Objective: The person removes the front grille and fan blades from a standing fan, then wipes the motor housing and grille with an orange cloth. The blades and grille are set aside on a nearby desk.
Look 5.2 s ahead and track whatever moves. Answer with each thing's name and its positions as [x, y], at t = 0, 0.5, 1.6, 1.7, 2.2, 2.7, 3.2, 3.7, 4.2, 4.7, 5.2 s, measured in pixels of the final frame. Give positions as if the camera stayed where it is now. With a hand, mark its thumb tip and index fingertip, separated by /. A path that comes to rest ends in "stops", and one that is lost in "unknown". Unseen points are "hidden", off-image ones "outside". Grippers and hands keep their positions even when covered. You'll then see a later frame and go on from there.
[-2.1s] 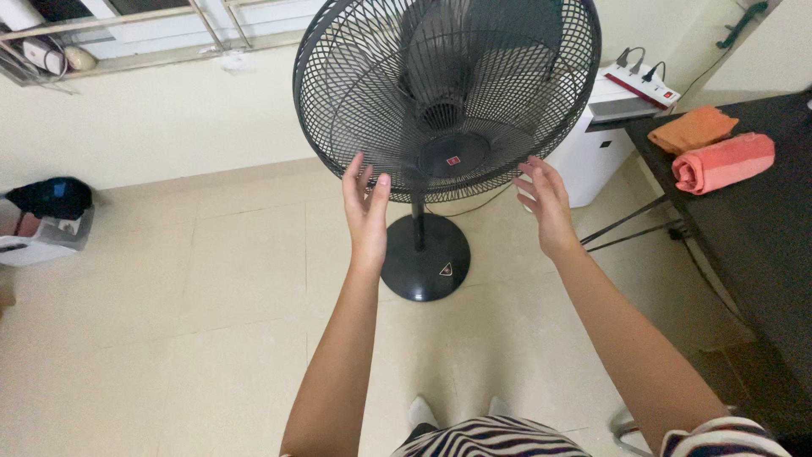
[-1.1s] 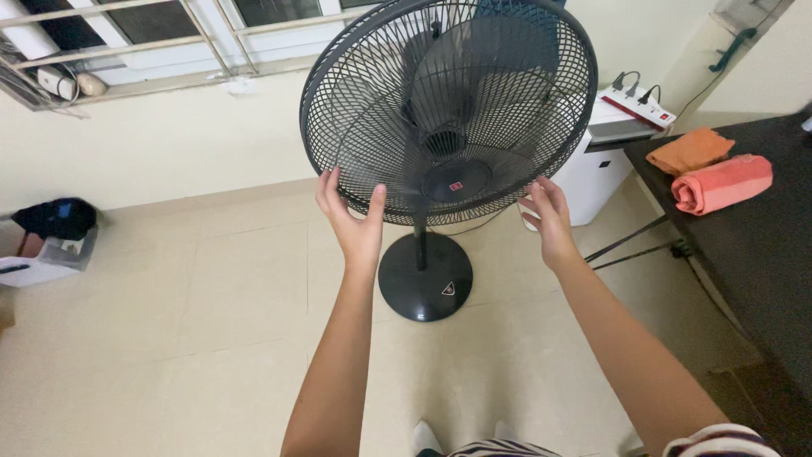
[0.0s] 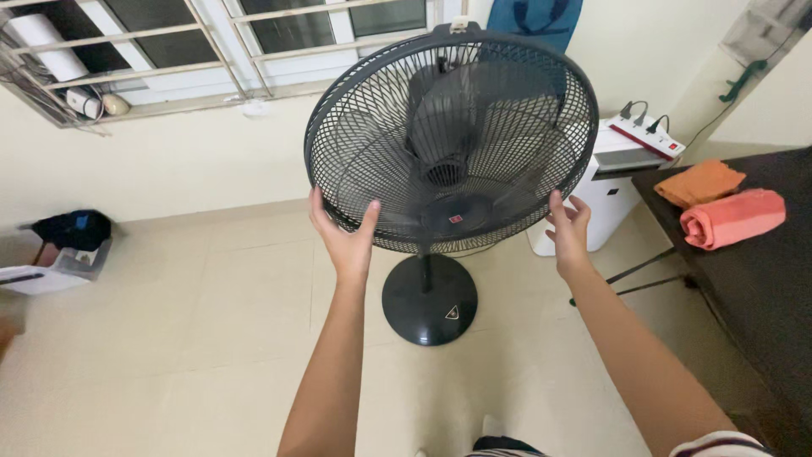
black front fan grille: [452, 147] [450, 141] [449, 146] [448, 148] [447, 150] [447, 161] [455, 200] [483, 234] [516, 261] [570, 297] [711, 342]
left hand: [376, 204]/[315, 188] [350, 186]/[299, 179] [302, 194]/[311, 189] [302, 195]/[312, 190] [306, 197]/[312, 191] [302, 206]/[305, 198] [305, 241]/[311, 226] [332, 265]/[342, 248] [358, 262]/[375, 243] [399, 260]/[422, 239] [488, 266]/[510, 251]
right hand: [556, 196]/[572, 199] [567, 181]/[584, 176] [564, 171]/[583, 147] [564, 173]/[584, 152] [560, 177]/[584, 154] [562, 186]/[586, 160] [576, 230]/[593, 191] [606, 268]/[636, 230] [650, 335]/[692, 290] [753, 421]/[777, 361] outside

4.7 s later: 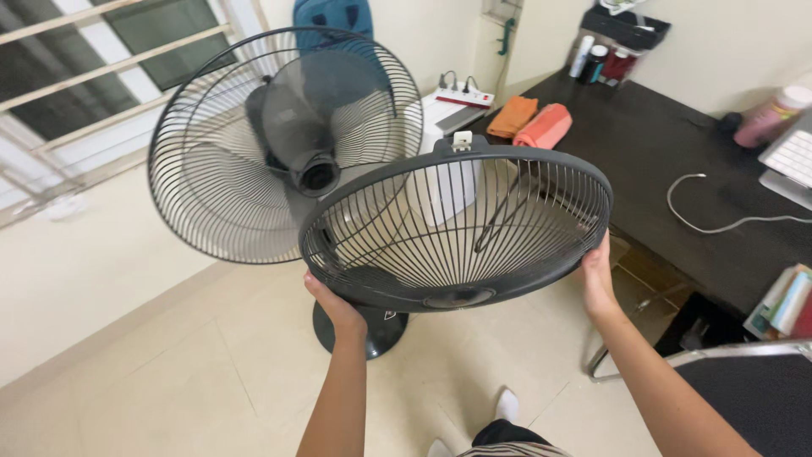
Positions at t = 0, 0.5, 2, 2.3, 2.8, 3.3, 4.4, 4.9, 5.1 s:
black front fan grille: [455, 234] [574, 213] [746, 141] [744, 135] [718, 146] [691, 154] [663, 168] [660, 173] [659, 174]
left hand: [305, 280]/[318, 253] [386, 247]/[399, 227] [524, 146]/[533, 139] [542, 130]/[549, 132] [562, 141]/[565, 145] [553, 145]/[554, 152] [554, 170]/[551, 167] [553, 175]/[560, 183] [552, 177]/[556, 187]
right hand: [597, 255]/[595, 213] [717, 253]/[685, 221] outside/[795, 189] outside/[795, 190] outside/[800, 200] [800, 216]/[771, 209] [722, 242]/[745, 256] [710, 236]/[726, 256] [706, 234]/[734, 252]

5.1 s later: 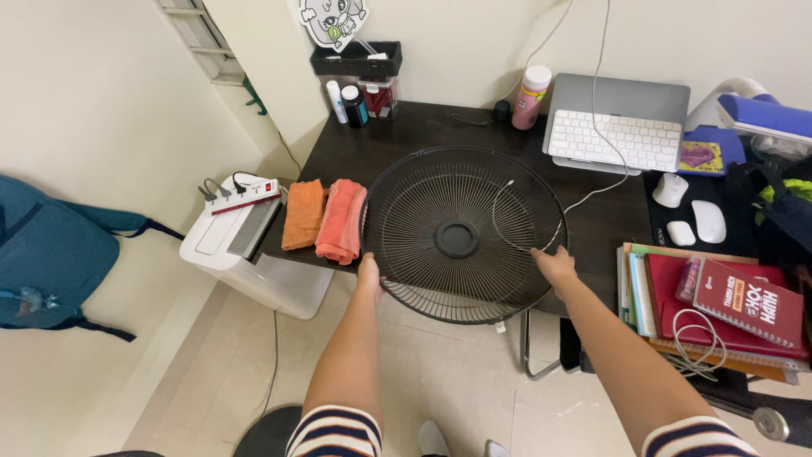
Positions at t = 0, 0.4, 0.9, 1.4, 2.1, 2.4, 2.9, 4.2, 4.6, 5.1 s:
left hand: [371, 252]/[383, 254] [382, 231]/[363, 235] [359, 220]/[356, 223] [331, 221]/[317, 233] [313, 227]/[300, 245] [283, 247]/[271, 263] [239, 261]/[230, 280] [151, 184]/[150, 206] [146, 168]/[144, 193] [151, 145]/[152, 169]
right hand: [532, 249]/[562, 246] [508, 228]/[536, 221] [502, 210]/[515, 219] [452, 182]/[465, 188] [409, 170]/[419, 175] [376, 176]/[385, 180] [328, 190]/[336, 195] [234, 130]/[255, 141] [217, 121]/[239, 134] [222, 121]/[249, 133]

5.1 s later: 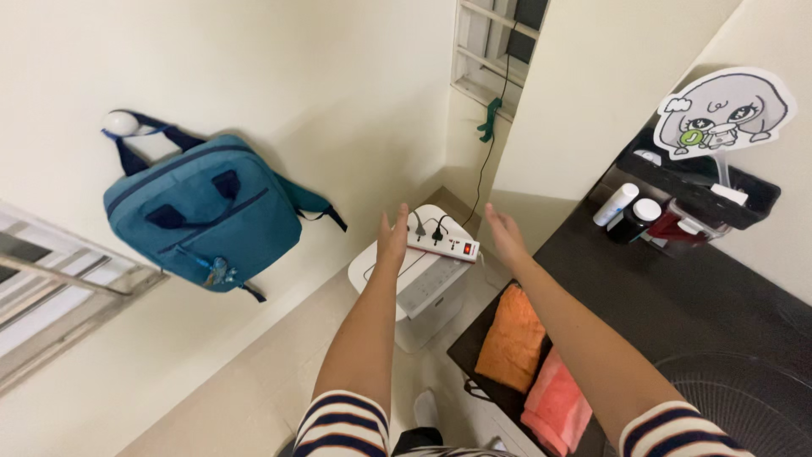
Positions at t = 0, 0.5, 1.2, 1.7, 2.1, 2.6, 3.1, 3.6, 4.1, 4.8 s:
dark fan power plug: hidden hidden [403, 227] [404, 227] [405, 227] [406, 224] [402, 217] [380, 230] [401, 248] [397, 245]
left hand: [405, 206]/[382, 213] [403, 195]/[383, 204] [410, 221]/[399, 219] [418, 228]/[409, 215] [407, 228]/[402, 224] [409, 224]/[405, 226] [408, 217]/[402, 217] [386, 225]/[380, 230] [399, 247]/[389, 255] [378, 203]/[378, 220]
right hand: [491, 208]/[499, 215] [480, 204]/[491, 214] [440, 209]/[460, 214] [429, 220]/[444, 219] [425, 218]/[441, 219] [423, 220]/[439, 221] [422, 220]/[440, 222] [458, 205]/[460, 219] [466, 205]/[464, 222] [469, 200]/[468, 215]

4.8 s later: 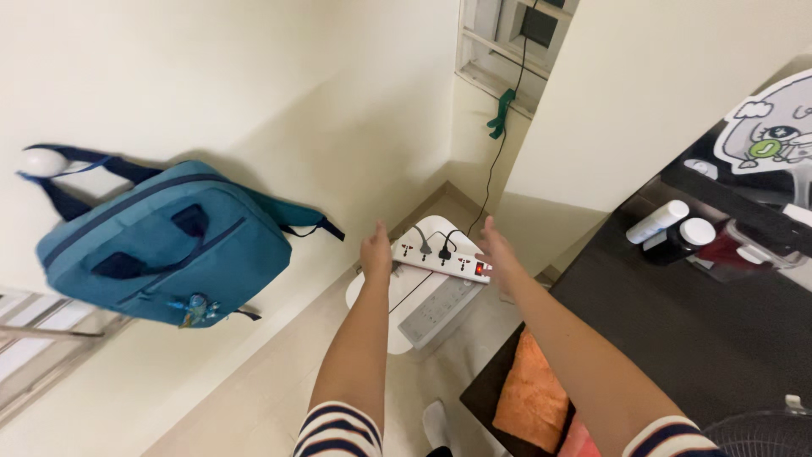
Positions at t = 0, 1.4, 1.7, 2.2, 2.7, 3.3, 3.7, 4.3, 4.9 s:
left hand: [381, 221]/[381, 238] outside/[401, 412] outside outside outside outside outside outside outside
right hand: [490, 220]/[485, 231] [642, 374]/[584, 342] outside/[607, 402] outside outside outside outside outside outside

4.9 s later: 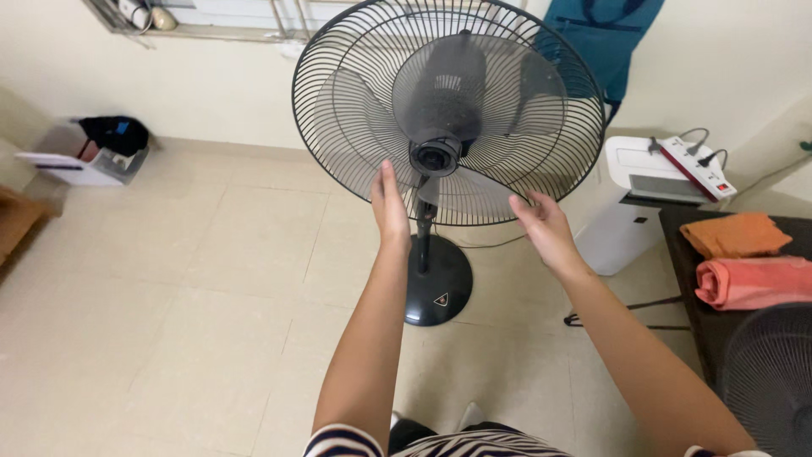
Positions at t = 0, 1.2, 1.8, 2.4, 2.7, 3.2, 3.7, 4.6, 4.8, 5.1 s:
left hand: [385, 162]/[383, 166] [421, 176]/[390, 161] [443, 158]/[418, 153] [439, 157]/[415, 160] [437, 153]/[413, 164] [436, 156]/[416, 171] [433, 154]/[418, 171] [444, 159]/[427, 177] stops
right hand: [514, 200]/[528, 192] [507, 203]/[515, 204] [508, 200]/[509, 195] stops

